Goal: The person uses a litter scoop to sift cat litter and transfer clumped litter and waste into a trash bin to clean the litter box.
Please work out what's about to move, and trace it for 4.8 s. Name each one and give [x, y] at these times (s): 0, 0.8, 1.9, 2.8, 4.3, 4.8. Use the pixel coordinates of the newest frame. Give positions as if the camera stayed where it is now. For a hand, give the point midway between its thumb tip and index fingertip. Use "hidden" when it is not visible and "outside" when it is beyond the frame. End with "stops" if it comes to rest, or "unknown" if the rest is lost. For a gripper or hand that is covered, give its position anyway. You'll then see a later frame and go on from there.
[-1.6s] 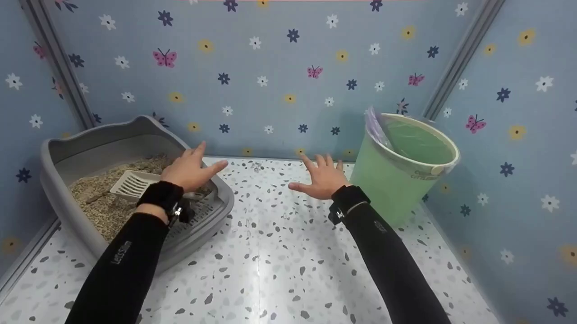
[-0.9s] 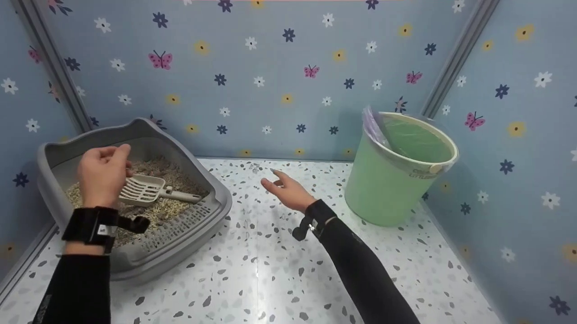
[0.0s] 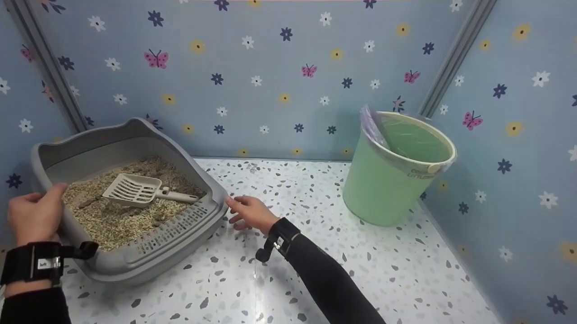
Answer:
gray plastic litter box: [127, 198] [127, 199] [131, 199] [187, 201] [216, 203] [227, 205]
left hand: [55, 190] [50, 194] [52, 193] [117, 178] [154, 173] [169, 174]
right hand: [224, 194] [213, 199] [221, 201] [263, 220] [280, 212] [289, 220]

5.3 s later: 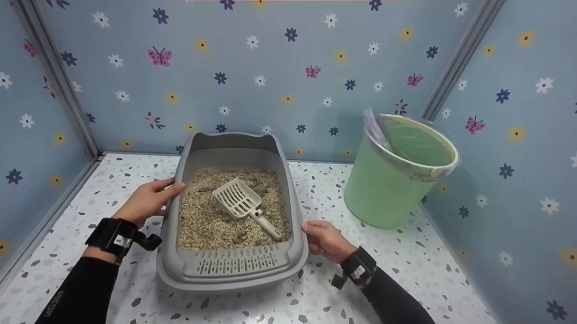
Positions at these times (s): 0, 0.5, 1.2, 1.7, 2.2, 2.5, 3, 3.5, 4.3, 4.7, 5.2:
beige slotted litter scoop: [238, 199] [238, 199] [238, 199] [240, 201] [238, 201] [238, 201] [236, 201] [231, 197] [244, 168] [243, 172] [255, 176]
left hand: [176, 176] [177, 177] [168, 190] [173, 192] stops
right hand: [295, 227] [296, 231] [302, 221] [261, 220] [259, 222] [261, 221] [259, 217] [252, 199] [259, 161] [255, 167] [263, 168]

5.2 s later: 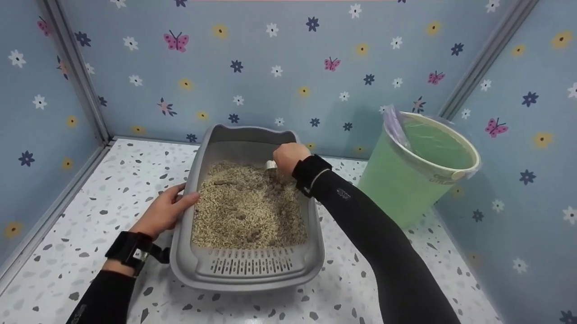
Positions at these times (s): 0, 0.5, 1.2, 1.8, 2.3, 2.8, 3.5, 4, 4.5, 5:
beige slotted litter scoop: [272, 170] [264, 180] [252, 162] [247, 187] [231, 165] [228, 189] [254, 172] [262, 177] [270, 186] [264, 172]
right hand: [278, 162] [274, 169] [261, 162] [269, 182] [244, 164] [244, 187] [275, 169] [275, 172] [287, 179] [275, 167]

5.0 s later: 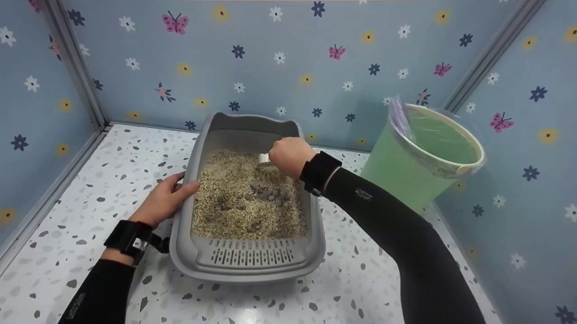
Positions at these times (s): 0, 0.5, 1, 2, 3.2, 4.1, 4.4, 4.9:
beige slotted litter scoop: [265, 162] [260, 167] [258, 179] [280, 173] [279, 189] [271, 191] [256, 194] [236, 197]
right hand: [277, 157] [273, 161] [277, 170] [285, 153] [281, 163] [282, 173] [269, 181] [250, 192]

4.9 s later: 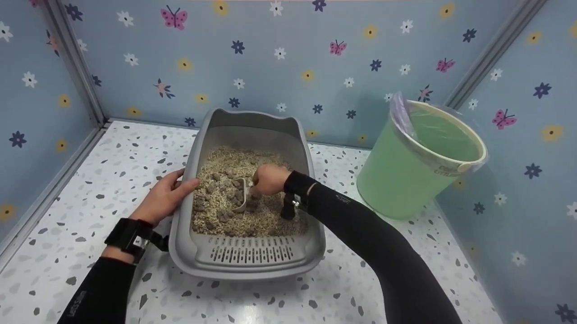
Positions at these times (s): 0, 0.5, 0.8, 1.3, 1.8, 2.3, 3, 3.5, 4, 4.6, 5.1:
beige slotted litter scoop: [236, 194] [227, 193] [227, 191] [224, 185] [219, 181] stops
right hand: [250, 189] [239, 189] [238, 186] [244, 182] [239, 180] stops

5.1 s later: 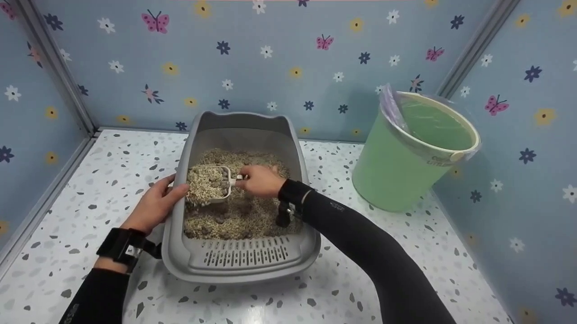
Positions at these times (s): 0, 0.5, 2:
beige slotted litter scoop: [209, 184] [209, 182] [236, 159]
right hand: [232, 180] [234, 180] [260, 168]

